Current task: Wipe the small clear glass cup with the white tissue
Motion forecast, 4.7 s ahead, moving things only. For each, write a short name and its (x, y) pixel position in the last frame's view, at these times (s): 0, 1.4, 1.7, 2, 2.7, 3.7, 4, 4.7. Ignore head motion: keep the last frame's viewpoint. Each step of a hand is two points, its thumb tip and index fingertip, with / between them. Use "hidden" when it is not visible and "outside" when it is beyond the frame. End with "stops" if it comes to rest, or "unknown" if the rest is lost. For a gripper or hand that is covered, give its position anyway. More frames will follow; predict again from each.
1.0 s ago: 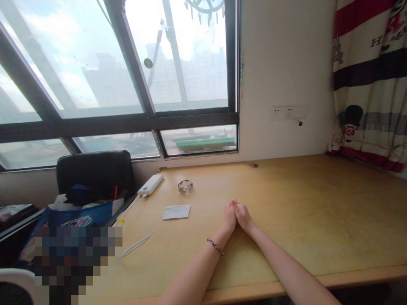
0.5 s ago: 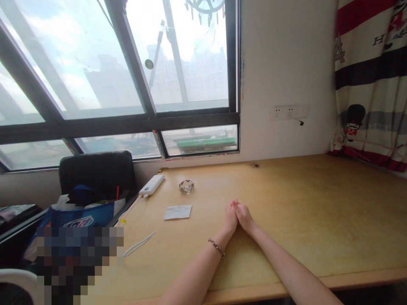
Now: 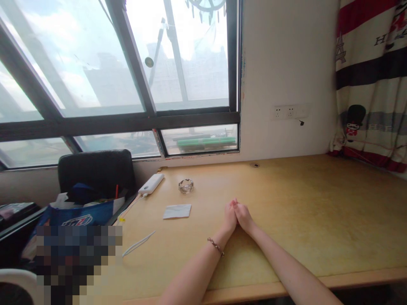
white tissue: (177, 211) (177, 211) (183, 204) (230, 198) (232, 198) (235, 197) (236, 197) (235, 200)
left hand: (238, 198)/(237, 208) (212, 196)/(202, 190) (214, 195)/(206, 194) (234, 202)/(239, 198) (227, 195)/(225, 191) (232, 197)/(231, 196) (229, 196)/(228, 196) (193, 190)/(190, 183)
right hand: (234, 202)/(232, 215) (236, 202)/(237, 215) (236, 202)/(237, 214) (242, 198)/(240, 200) (232, 207)/(233, 200) (242, 197)/(242, 199) (245, 195)/(241, 194) (239, 199)/(240, 195)

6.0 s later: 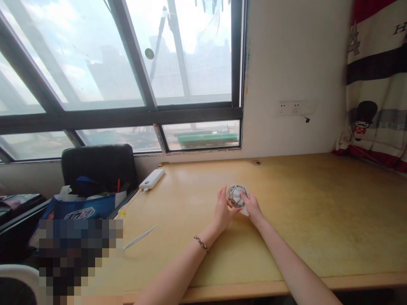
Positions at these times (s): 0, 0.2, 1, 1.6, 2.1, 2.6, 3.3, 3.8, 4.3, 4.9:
white tissue: (240, 202) (242, 201) (240, 200) (238, 210) (239, 216) (240, 212) (237, 213) (237, 211) (238, 211) (239, 208)
left hand: (239, 208)/(229, 188) (238, 205)/(227, 188) (241, 210)/(232, 190) (238, 206)/(234, 193) (225, 193)/(235, 200) (238, 205)/(235, 196) (234, 200)/(236, 199) (237, 203)/(238, 198) (225, 194)/(233, 198) (241, 211)/(240, 200)
right hand: (241, 191)/(237, 189) (249, 187)/(239, 189) (241, 195)/(239, 196) (237, 200)/(238, 206) (238, 204)/(237, 208) (238, 201)/(237, 204) (239, 202)/(237, 206) (236, 201)/(234, 205) (240, 197)/(241, 203) (242, 195)/(239, 207)

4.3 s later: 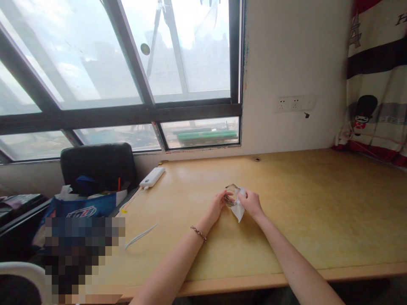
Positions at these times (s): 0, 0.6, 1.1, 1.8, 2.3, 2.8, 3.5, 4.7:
small clear glass cup: (232, 196) (236, 195) (237, 192) (236, 196) (235, 197) (236, 194) (233, 199) (233, 207)
left hand: (225, 191)/(233, 195) (241, 207)/(240, 197) (236, 200)/(239, 195) (229, 193)/(236, 200) (236, 200)/(236, 196) (235, 198)/(239, 195) (231, 194)/(236, 201) (232, 199)/(234, 213)

